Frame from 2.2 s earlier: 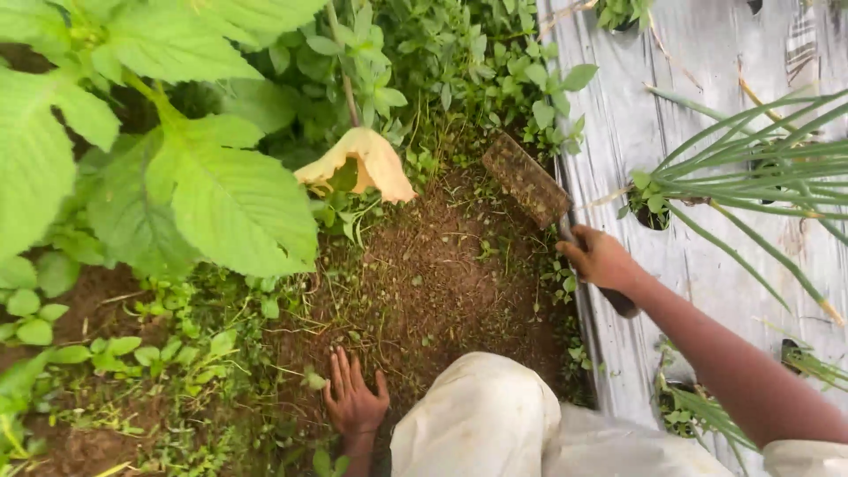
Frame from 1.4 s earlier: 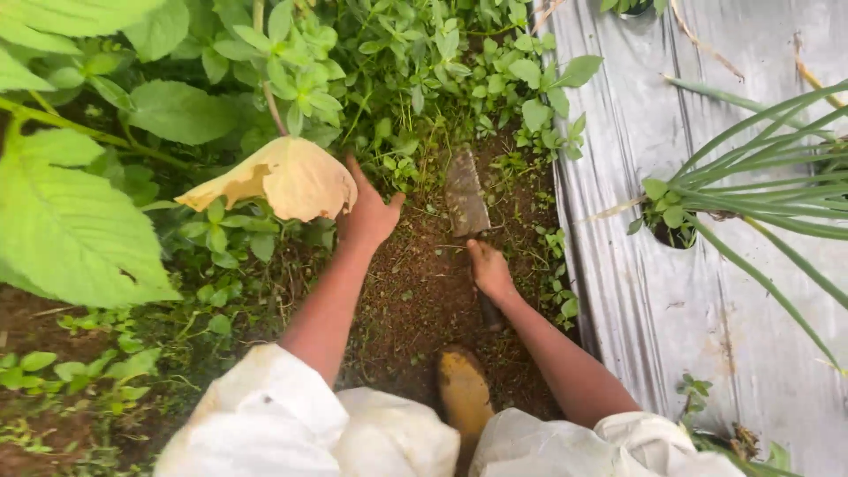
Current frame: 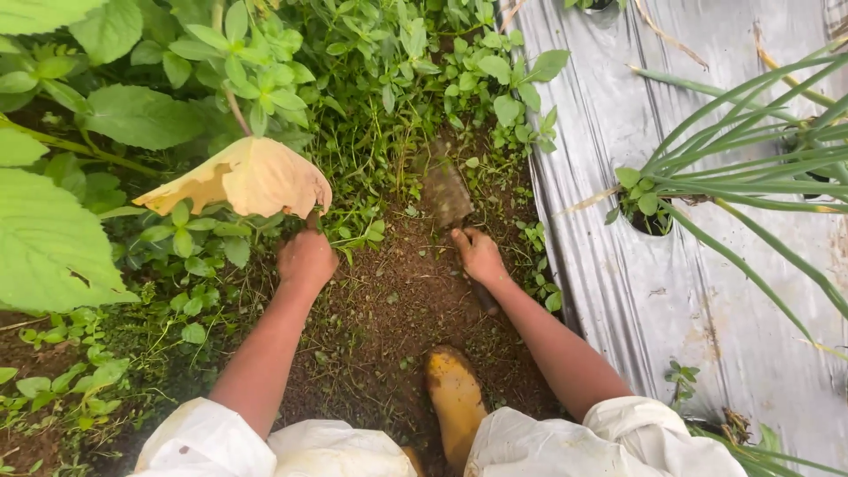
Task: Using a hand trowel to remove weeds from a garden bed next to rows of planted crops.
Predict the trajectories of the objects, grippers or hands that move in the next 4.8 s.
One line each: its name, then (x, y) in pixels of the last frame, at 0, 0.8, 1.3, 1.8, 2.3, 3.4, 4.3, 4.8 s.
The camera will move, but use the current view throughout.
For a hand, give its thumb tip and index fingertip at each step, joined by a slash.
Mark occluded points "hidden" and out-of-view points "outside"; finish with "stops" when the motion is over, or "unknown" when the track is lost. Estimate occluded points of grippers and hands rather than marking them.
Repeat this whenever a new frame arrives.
broad-bladed hand trowel with dark handle: (454, 216) (435, 218) (439, 225) (526, 183) (522, 184) (504, 164) (480, 177) (450, 214)
bunch of small leafy weeds: (347, 225) (334, 232) (334, 241) (331, 245) (328, 247) stops
small broad-leaved weed sprig: (519, 86) (519, 86) (519, 86) (530, 82) (499, 83) (467, 103) (426, 176) (429, 191)
left hand: (327, 246)/(317, 255) (315, 255)/(306, 242) (307, 262)/(298, 240) (299, 257)/(294, 268) (310, 261)/(299, 272) (303, 264)/(298, 282) (306, 261)/(301, 244) (308, 270)/(305, 265)
right hand: (458, 228)/(456, 247) (434, 228)/(432, 244) (448, 240)/(447, 254) (502, 221)/(497, 238) (505, 212)/(519, 209) (493, 190)/(501, 192) (471, 209)/(473, 210) (448, 244)/(453, 246)

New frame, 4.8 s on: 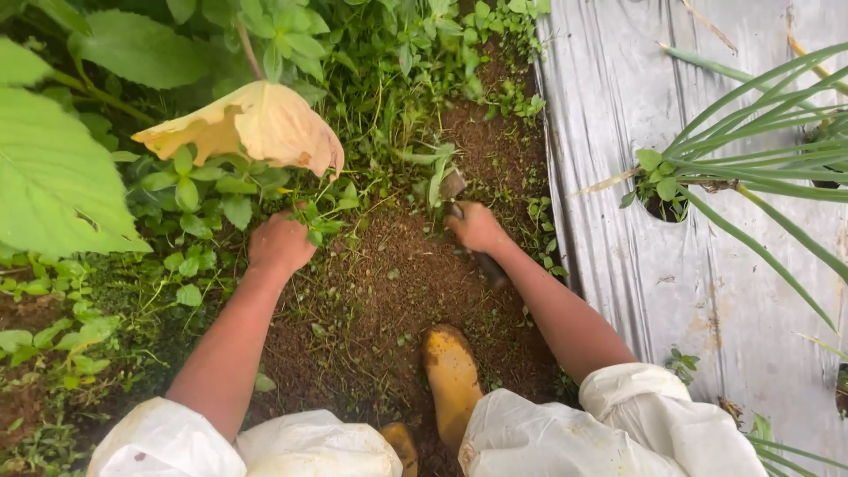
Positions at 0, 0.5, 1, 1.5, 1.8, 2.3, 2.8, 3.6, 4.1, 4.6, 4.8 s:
broad-bladed hand trowel with dark handle: (453, 192) (441, 192) (452, 183) (444, 192) (451, 181) (433, 182) (416, 187) (413, 180) (415, 187) (404, 187) (390, 203)
small broad-leaved weed sprig: (435, 166) (447, 152) (478, 143) (447, 134) (455, 136) stops
left hand: (304, 240)/(300, 235) (307, 238)/(300, 251) (303, 233)/(296, 253) (298, 233)/(291, 253) (298, 235)/(295, 228) (304, 246)/(300, 259) (306, 241)/(301, 255) (319, 244)/(313, 258) (318, 241)/(309, 238) (313, 247)/(302, 241) (320, 252)/(303, 259)
right hand: (449, 223)/(454, 225) (433, 227)/(436, 227) (432, 230)/(435, 232) (437, 226)/(437, 230) (433, 223)/(440, 228) (431, 217)/(434, 211) (427, 217)/(430, 212) (409, 214)/(413, 217) (409, 232)/(413, 238) (405, 226)/(407, 225) (402, 238)/(408, 240)

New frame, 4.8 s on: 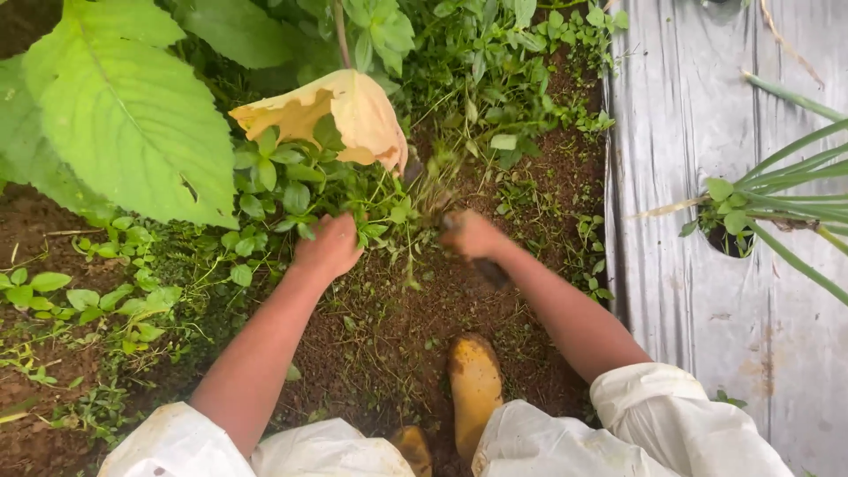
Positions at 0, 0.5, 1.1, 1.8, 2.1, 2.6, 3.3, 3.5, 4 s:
broad-bladed hand trowel with dark handle: (435, 201) (428, 214) (437, 213) (484, 182) (561, 148) (476, 197) (473, 195) (460, 211) (438, 212)
bunch of small leafy weeds: (368, 209) (370, 201) (388, 217) (334, 169) (341, 186) (340, 190) (360, 195) (369, 201) (349, 196)
left hand: (359, 242)/(343, 247) (368, 246)/(349, 249) (365, 263)/(367, 258) (336, 208)/(332, 185) (328, 231)/(327, 236) (333, 228)/(334, 228) (349, 235)/(354, 226) (361, 242)/(368, 231) (330, 241)/(325, 236)
right hand: (442, 238)/(448, 241) (437, 237)/(439, 231) (444, 243)/(453, 244) (486, 220)/(490, 229) (534, 182)/(541, 191) (481, 232)/(488, 242) (477, 244)/(477, 232) (469, 254)/(470, 253) (451, 251)/(453, 250)

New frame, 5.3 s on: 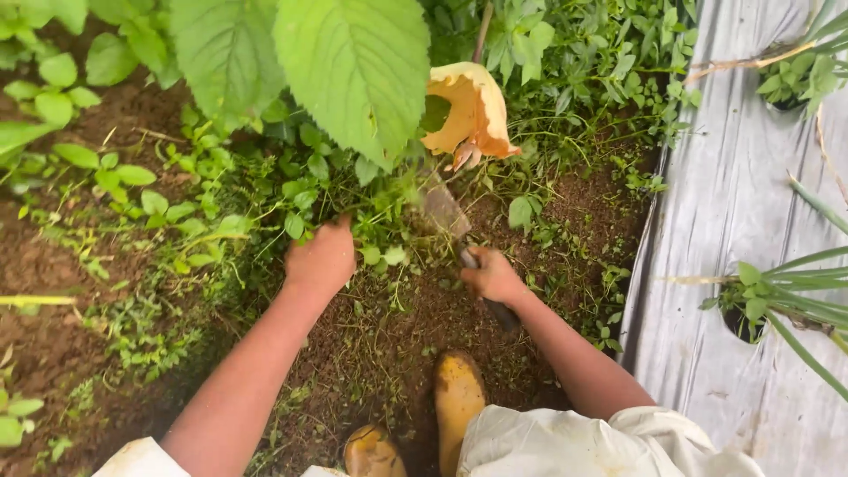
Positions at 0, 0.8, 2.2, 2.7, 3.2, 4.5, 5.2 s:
broad-bladed hand trowel with dark handle: (449, 220) (441, 205) (425, 202) (428, 177) (417, 187) (429, 171) (393, 183)
bunch of small leafy weeds: (378, 212) (363, 290) (363, 290) (363, 290) (347, 231) (365, 232) (366, 252)
left hand: (338, 256)/(338, 241) (303, 265)/(306, 222) (372, 160)/(371, 156) (275, 212)/(272, 195) (322, 270)/(318, 285) (345, 282)/(340, 301) (327, 324)/(322, 329)
right hand: (466, 273)/(464, 266) (454, 243)/(452, 241) (441, 245)/(435, 243) (441, 228)/(440, 220) (434, 225)/(435, 224) (440, 236)/(438, 232) (439, 242)/(445, 239)

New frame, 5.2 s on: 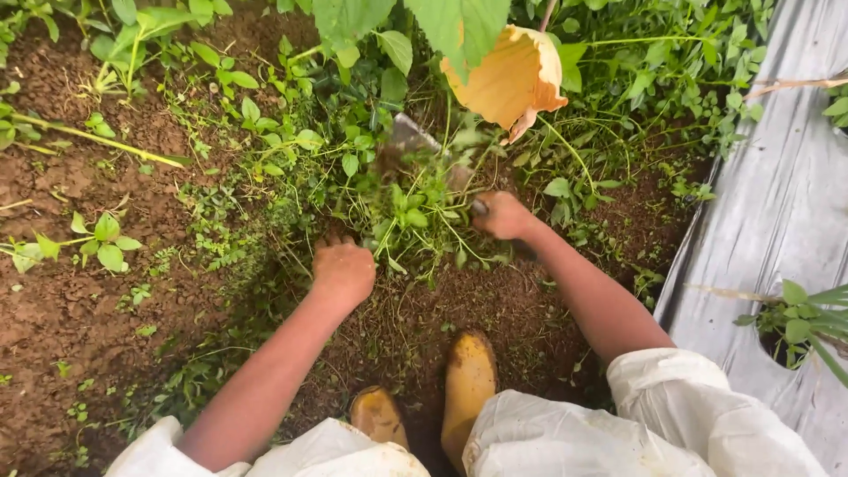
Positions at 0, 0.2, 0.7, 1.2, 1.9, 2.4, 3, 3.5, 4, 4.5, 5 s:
broad-bladed hand trowel with dark handle: (440, 166) (432, 176) (438, 138) (440, 179) (521, 178) (465, 185) (440, 170) (389, 215) (497, 163) (494, 146) (473, 131)
tall weed with large serrated leaves: (417, 24) (417, 24) (417, 24) (417, 24) (417, 24) (417, 24) (417, 24) (417, 24) (417, 24) (417, 24) (305, 54)
bunch of small leafy weeds: (408, 212) (412, 222) (400, 232) (428, 239) (425, 248) (436, 250) (423, 258) (417, 274) (426, 276) (439, 265) (439, 265)
left hand: (358, 279)/(351, 284) (377, 291)/(368, 298) (401, 306)/(378, 307) (423, 257)/(386, 263) (402, 236)/(363, 198) (414, 281)/(394, 251) (403, 327)/(395, 333) (413, 347)/(402, 348) (391, 293)/(370, 298) (398, 201)/(396, 191) (415, 63)/(407, 56)
right hand: (474, 229)/(480, 227) (462, 226)/(470, 224) (448, 219)/(451, 217) (479, 235)/(480, 235) (497, 242)/(501, 238) (492, 250)/(497, 255) (472, 239)/(474, 235) (457, 238)/(443, 231) (503, 221)/(505, 222) (479, 185)/(486, 188) (466, 174)/(462, 171)

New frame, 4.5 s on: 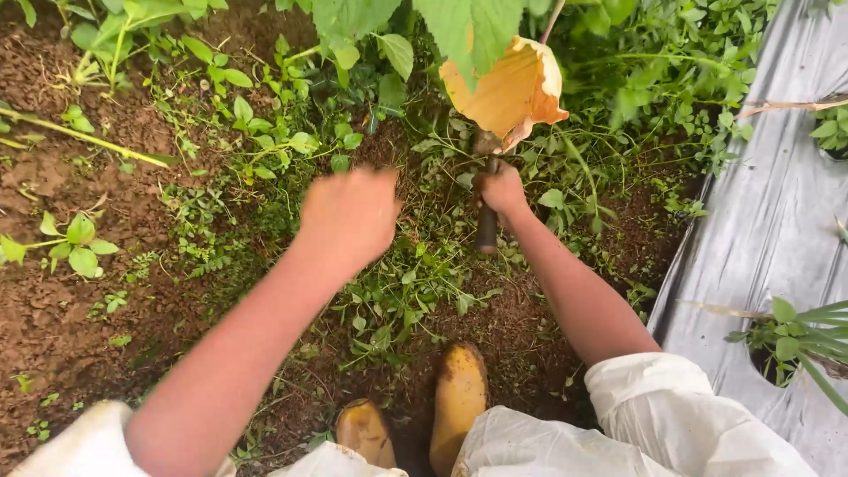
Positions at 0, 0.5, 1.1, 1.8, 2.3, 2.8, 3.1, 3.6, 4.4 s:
broad-bladed hand trowel with dark handle: (488, 148) (466, 133) (460, 141) (442, 128) (455, 120) (446, 114) (427, 129) (429, 184) (440, 172)
tall weed with large serrated leaves: (424, 29) (294, 46) (234, 222) (238, 254) (289, 338) (285, 348) (285, 348) (312, 361) (366, 360)
left hand: (391, 202)/(388, 192) (408, 61)/(400, 53) (347, 174)/(343, 179) (350, 245)/(358, 243) (371, 314)/(374, 307) (370, 318)/(375, 315) (373, 329)/(377, 315) (397, 342)/(396, 328) (391, 278)/(354, 244)
right hand: (472, 188)/(479, 190) (458, 176)/(455, 173) (457, 184)/(458, 181) (456, 178)/(459, 180) (449, 168)/(455, 169) (455, 171)/(459, 163) (454, 186)/(458, 181) (483, 225)/(483, 225) (478, 229)/(474, 218)

